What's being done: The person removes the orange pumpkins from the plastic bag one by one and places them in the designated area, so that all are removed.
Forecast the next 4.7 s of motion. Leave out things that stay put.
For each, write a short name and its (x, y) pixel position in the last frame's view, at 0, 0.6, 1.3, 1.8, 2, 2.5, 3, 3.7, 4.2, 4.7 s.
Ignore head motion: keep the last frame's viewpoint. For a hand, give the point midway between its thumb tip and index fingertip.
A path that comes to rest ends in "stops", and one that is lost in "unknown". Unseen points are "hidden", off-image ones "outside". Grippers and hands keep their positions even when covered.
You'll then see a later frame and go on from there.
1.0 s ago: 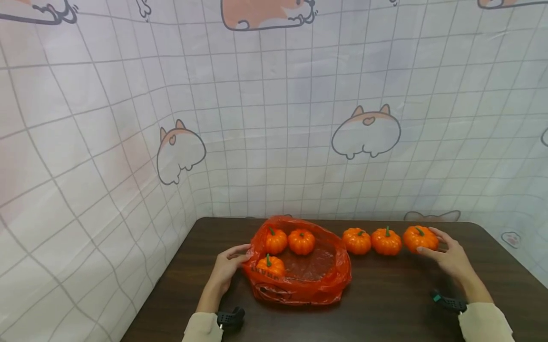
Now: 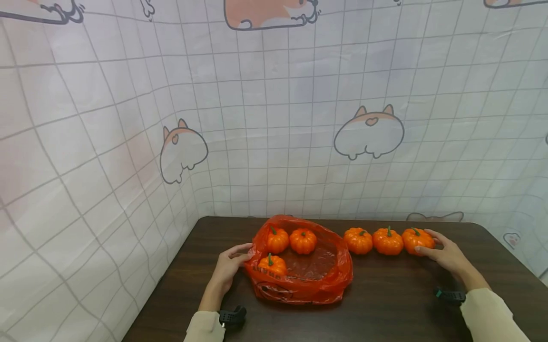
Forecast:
right hand: (414, 234) (414, 235) (423, 227) (363, 221) (334, 229) (288, 247) (279, 253) (275, 257) (276, 259) (280, 253)

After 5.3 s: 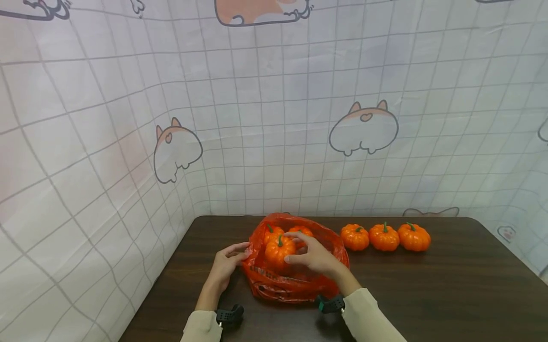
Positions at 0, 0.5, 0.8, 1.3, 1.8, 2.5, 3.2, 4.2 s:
small orange pumpkin: (281, 252) (285, 246) (288, 244) (295, 248) (307, 249) (331, 251) (347, 247) (371, 245)
right hand: (283, 243) (288, 237) (291, 236) (297, 240) (309, 243) (333, 244) (349, 240) (372, 236)

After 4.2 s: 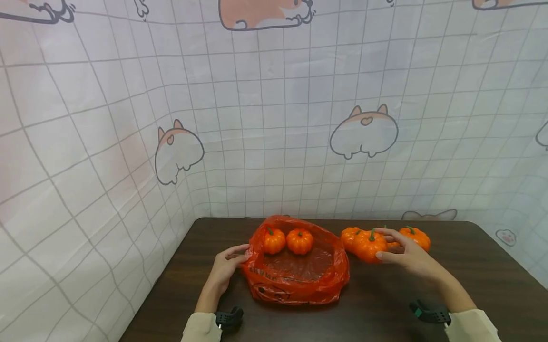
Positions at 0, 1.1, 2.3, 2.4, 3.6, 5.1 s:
small orange pumpkin: (371, 247) (377, 257) stops
right hand: (371, 238) (376, 249) (376, 254) (376, 254) (376, 253) (308, 241)

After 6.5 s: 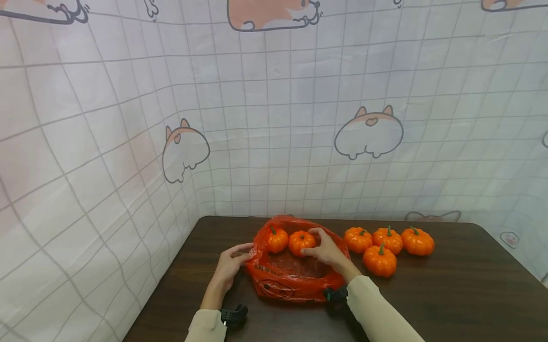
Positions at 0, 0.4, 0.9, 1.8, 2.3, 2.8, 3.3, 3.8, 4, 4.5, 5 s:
small orange pumpkin: (301, 243) (301, 243) (303, 243) (314, 245) (326, 250) (337, 250) (347, 242) (365, 233) (376, 230) (396, 227) (408, 232)
right hand: (303, 238) (303, 239) (303, 236) (315, 238) (326, 243) (337, 243) (348, 236) (367, 228) (376, 224) (395, 220) (407, 226)

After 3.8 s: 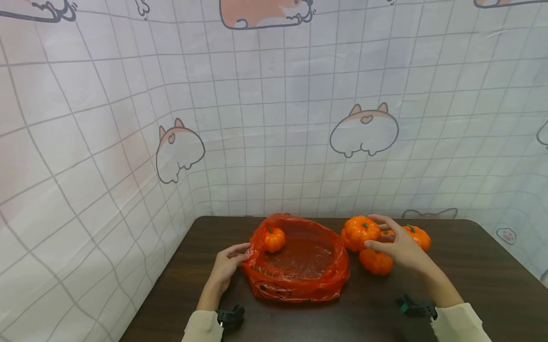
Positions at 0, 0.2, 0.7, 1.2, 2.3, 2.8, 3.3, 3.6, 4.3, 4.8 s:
small orange pumpkin: (361, 232) (372, 228) (393, 225) (405, 230) (412, 246) (411, 253) (410, 259) stops
right hand: (363, 226) (372, 222) (391, 218) (404, 224) (411, 240) (410, 247) stops

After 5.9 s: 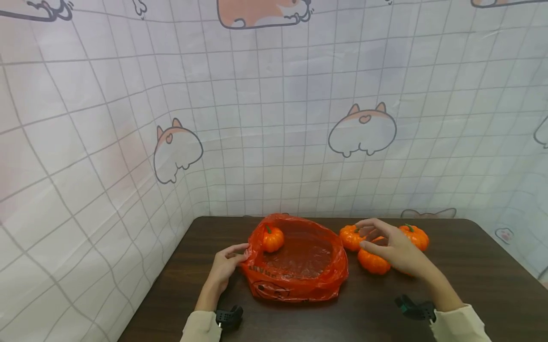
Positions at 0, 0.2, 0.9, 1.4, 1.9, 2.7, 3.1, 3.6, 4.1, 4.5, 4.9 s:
small orange pumpkin: (272, 239) (272, 239) (272, 239) (272, 239) (273, 238) (273, 239) (274, 240) (277, 243) (280, 242) (286, 242) (294, 243)
right hand: (353, 233) (328, 244) (295, 244) (281, 240) (275, 235) (276, 234) (278, 234) (280, 236) (283, 236) (290, 237) (297, 238)

